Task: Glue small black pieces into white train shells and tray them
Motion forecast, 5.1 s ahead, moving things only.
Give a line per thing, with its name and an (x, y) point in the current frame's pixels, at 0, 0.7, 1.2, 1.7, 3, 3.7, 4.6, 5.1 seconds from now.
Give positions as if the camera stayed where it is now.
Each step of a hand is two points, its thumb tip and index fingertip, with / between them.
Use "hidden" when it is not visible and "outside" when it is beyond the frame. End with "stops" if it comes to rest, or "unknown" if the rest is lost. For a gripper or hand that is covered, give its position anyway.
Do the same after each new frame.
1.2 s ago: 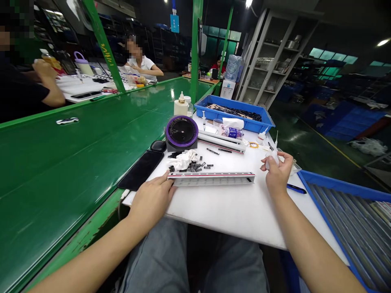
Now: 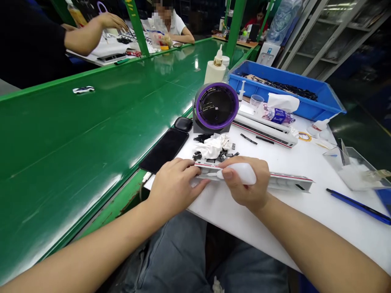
small white glue bottle: (239, 173) (235, 171) (234, 170) (234, 169) (238, 167) (326, 147) (286, 154) (286, 154)
right hand: (221, 168)/(221, 173) (218, 166)/(215, 173) (217, 166)/(216, 173) (217, 165)/(217, 174) (220, 166)/(220, 176) (325, 149)/(322, 139) (378, 146)/(375, 138) outside

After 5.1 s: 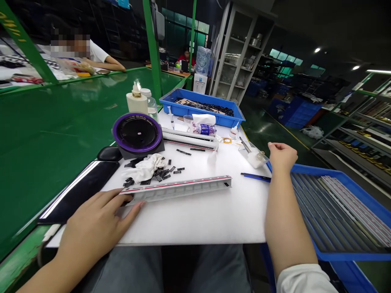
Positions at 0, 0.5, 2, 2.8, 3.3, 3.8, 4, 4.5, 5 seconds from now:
left hand: (142, 204)/(133, 199) (139, 203)/(133, 200) (139, 205)/(130, 205) (142, 203)/(130, 200) (142, 203)/(130, 202) (144, 205)/(131, 204) (140, 208)/(129, 205) (129, 215)/(123, 216) (117, 223)/(123, 216)
right hand: (268, 144)/(268, 146) (267, 146)/(267, 148) (125, 203)/(127, 202) unknown

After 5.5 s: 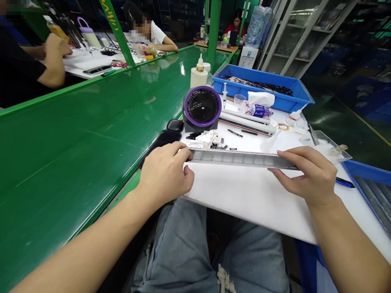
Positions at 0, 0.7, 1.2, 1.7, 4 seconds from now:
white train shell with red stripe: (239, 159) (238, 157) (237, 160) (237, 163) outside
right hand: (272, 168)/(277, 153) (271, 166)/(279, 153) (268, 170)/(275, 156) (268, 171)/(271, 157) outside

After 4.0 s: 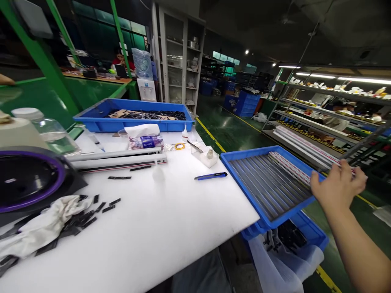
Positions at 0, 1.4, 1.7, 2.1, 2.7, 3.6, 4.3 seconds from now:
black plastic strip: (120, 177) (120, 177) (124, 182) (124, 184) (158, 194) (155, 197) (172, 188)
right hand: (310, 172)/(324, 162) (155, 203)/(159, 211) (157, 201)/(160, 207) (158, 192)/(155, 190) (166, 185)/(161, 182) (178, 175)/(172, 177) (174, 181)/(177, 184)

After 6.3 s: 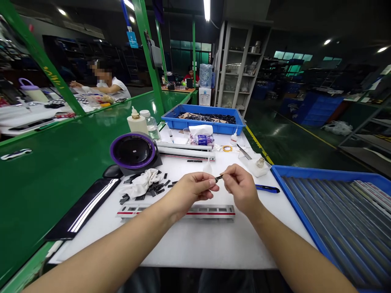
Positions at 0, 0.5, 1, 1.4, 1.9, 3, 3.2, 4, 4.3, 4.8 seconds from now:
black plastic strip: (194, 160) (194, 160) (198, 160) (210, 177) (224, 179) (227, 172) (209, 172) (227, 168) (229, 171) (226, 172)
left hand: (220, 181)/(215, 183) (172, 180)/(170, 185) (196, 161)/(193, 162) (201, 179)/(200, 186) (220, 180)/(226, 183) (227, 177)/(225, 181) (213, 172)/(212, 170) (224, 168)/(220, 167) (227, 174)/(224, 178) (226, 176)/(220, 183)
right hand: (222, 177)/(223, 182) (226, 185)/(224, 188) (223, 176)/(223, 179) (216, 177)/(212, 173) (229, 174)/(228, 176) (237, 165)/(236, 169) (231, 172)/(232, 174) (230, 173)/(226, 166) (233, 168)/(231, 169) (232, 176)/(225, 170)

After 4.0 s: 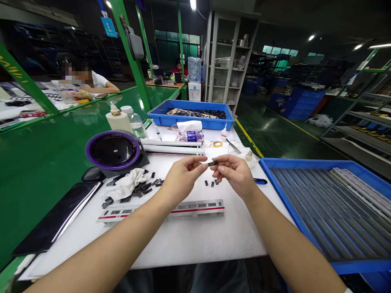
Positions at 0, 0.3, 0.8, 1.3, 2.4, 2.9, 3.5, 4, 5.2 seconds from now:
white train shell with red stripe: (162, 212) (162, 212) (162, 212) (162, 212) (162, 212) (116, 226) (109, 223) (114, 219) (105, 223)
small white glue bottle: (197, 167) (197, 167) (197, 167) (197, 167) (197, 167) (197, 167) (197, 167) (197, 167) (203, 161)
black plastic strip: (213, 164) (214, 167) (212, 168) (207, 168) (205, 176) (197, 186) (187, 197) (189, 195) (178, 195)
left hand: (211, 164)/(208, 163) (214, 170)/(212, 174) (213, 172)/(208, 179) (206, 172)/(203, 177) (168, 190)/(170, 185) (167, 215)/(170, 198) (163, 214)/(169, 199) (186, 204)/(193, 200) (179, 203)/(183, 199)
right hand: (217, 169)/(213, 161) (220, 163)/(218, 165) (220, 171)/(212, 166) (215, 168)/(212, 166) (210, 175)/(210, 177) (204, 190)/(204, 194) (195, 201)/(193, 203) (200, 195)/(198, 198) (207, 152)/(201, 162)

